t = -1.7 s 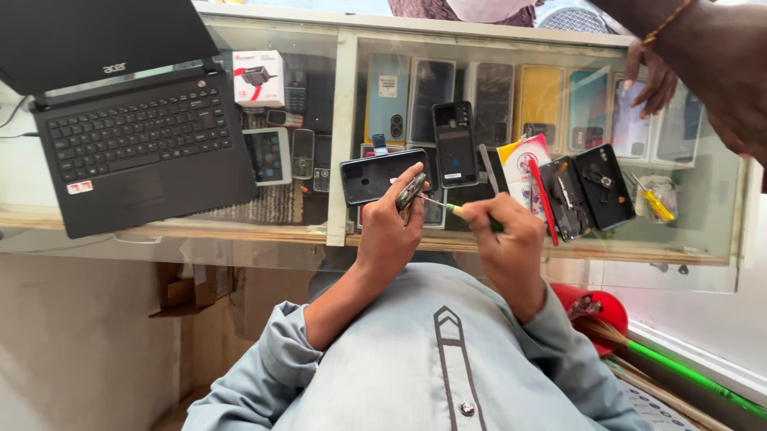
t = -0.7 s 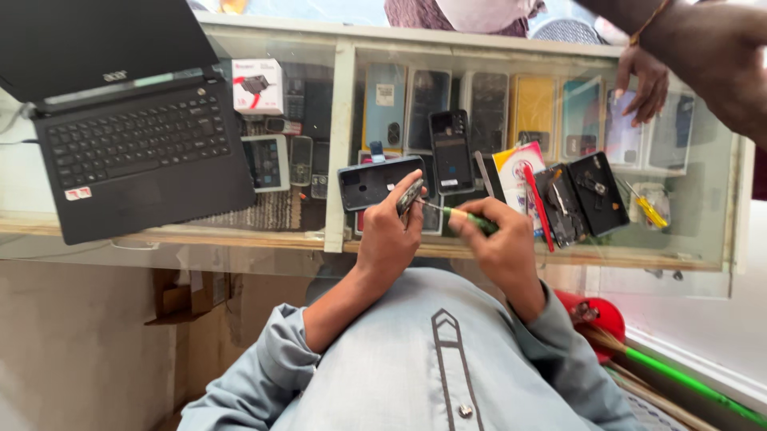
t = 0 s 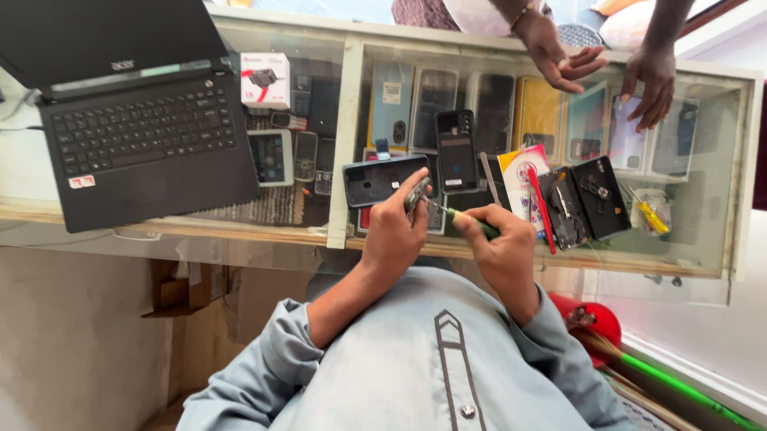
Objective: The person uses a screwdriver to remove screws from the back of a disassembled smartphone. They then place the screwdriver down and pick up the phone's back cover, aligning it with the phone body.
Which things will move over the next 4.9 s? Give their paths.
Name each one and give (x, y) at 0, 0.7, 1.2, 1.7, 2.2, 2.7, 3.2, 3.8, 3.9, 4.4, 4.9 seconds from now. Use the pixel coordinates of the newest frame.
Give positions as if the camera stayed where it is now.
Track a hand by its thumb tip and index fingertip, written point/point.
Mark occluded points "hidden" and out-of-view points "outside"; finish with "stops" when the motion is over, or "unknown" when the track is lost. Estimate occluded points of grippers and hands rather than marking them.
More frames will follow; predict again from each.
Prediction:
opened smartphone with exposed battery and orange ribbons: (416, 196) (398, 242) (406, 235) (433, 242) (434, 246) (440, 246) (441, 233) (443, 186) stops
green-handled screwdriver: (461, 217) (470, 167) (470, 157) (476, 196) (476, 195) (502, 172) (515, 228) (490, 228) stops
left hand: (425, 200)/(424, 168) (379, 179)/(421, 173) (359, 162)/(429, 153) (407, 156)/(478, 168) (409, 164)/(477, 182) (454, 203)/(483, 188) (453, 190)/(481, 174) (452, 190)/(460, 155) (451, 190)/(459, 156) (448, 194)/(450, 155) (448, 194)/(447, 161)
right hand: (460, 217)/(465, 215) (454, 165)/(457, 158) (455, 147)/(460, 146) (462, 191)/(455, 181) (451, 196)/(447, 185) (484, 171)/(475, 175) (513, 232)/(522, 218) (492, 236)/(501, 216) (491, 237)/(500, 217) (489, 228)/(496, 220) (494, 214)/(497, 214)

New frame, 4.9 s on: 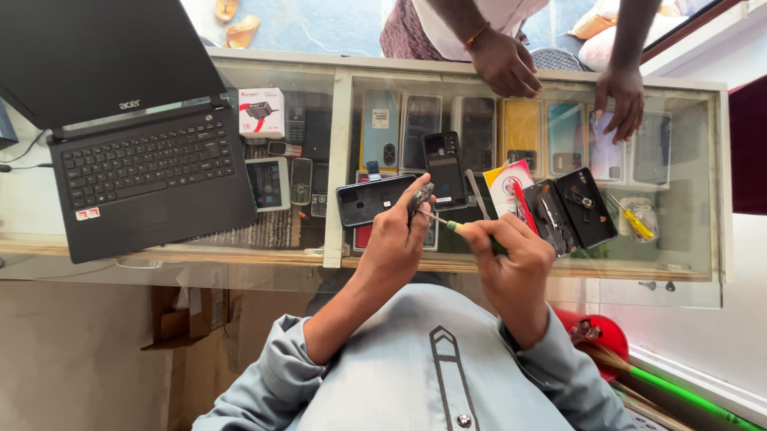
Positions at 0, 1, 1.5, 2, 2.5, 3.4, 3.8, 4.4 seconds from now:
opened smartphone with exposed battery and orange ribbons: (421, 201) (414, 207) (388, 233) (379, 218) (455, 205) (373, 233) (365, 241) (367, 235)
green-handled screwdriver: (465, 230) (456, 228) (507, 209) hidden hidden hidden hidden hidden
left hand: (428, 205)/(426, 175) (423, 210)/(421, 185) (382, 191)/(401, 185) (348, 186)/(372, 172) (399, 192)/(420, 189) (361, 208)/(371, 210) (350, 220)/(360, 220) (353, 212)/(362, 215)
right hand: (468, 221)/(472, 221) (451, 226)/(456, 223) (504, 203)/(507, 185) (461, 206)/(458, 197) (513, 202)/(494, 201) (465, 183)/(470, 174) (445, 151)/(454, 140) (442, 137)/(449, 136)

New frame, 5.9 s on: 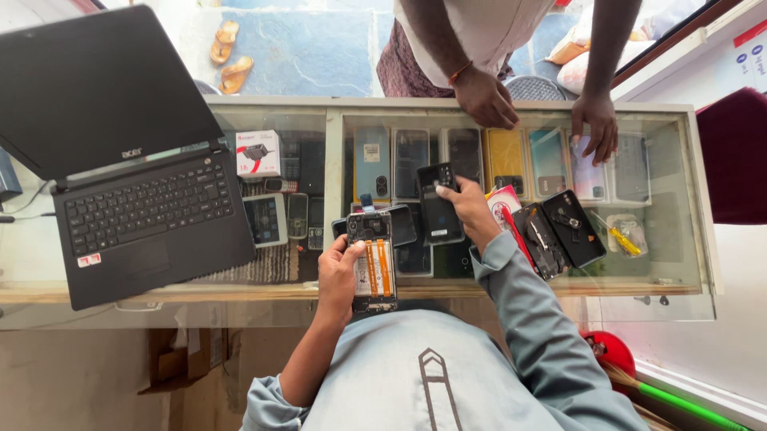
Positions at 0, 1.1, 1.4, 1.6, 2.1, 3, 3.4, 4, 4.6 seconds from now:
opened smartphone with exposed battery and orange ribbons: (372, 261) (414, 237) (415, 239) (414, 239) (416, 242) (412, 242) (402, 239) (380, 233) (379, 243)
black phone back cover with camera cutout: (440, 204) (445, 248) (441, 253) (442, 255) (445, 254) (443, 258) (432, 242) (465, 210) (436, 215)
left hand: (362, 243)/(369, 243) (422, 217)/(429, 221) (426, 224)/(432, 227) (425, 225)/(431, 228) (428, 224)/(432, 232) (422, 226)/(427, 233) (410, 219)/(420, 222) (386, 224)/(391, 223) (368, 236)/(332, 191)
right hand: (428, 178)/(426, 176) (444, 227)/(437, 224) (437, 232)/(447, 210) (437, 236)/(452, 204) (449, 239)/(441, 226) (437, 237)/(440, 227) (458, 222)/(456, 225) (473, 206)/(476, 208) (471, 210)/(469, 211)

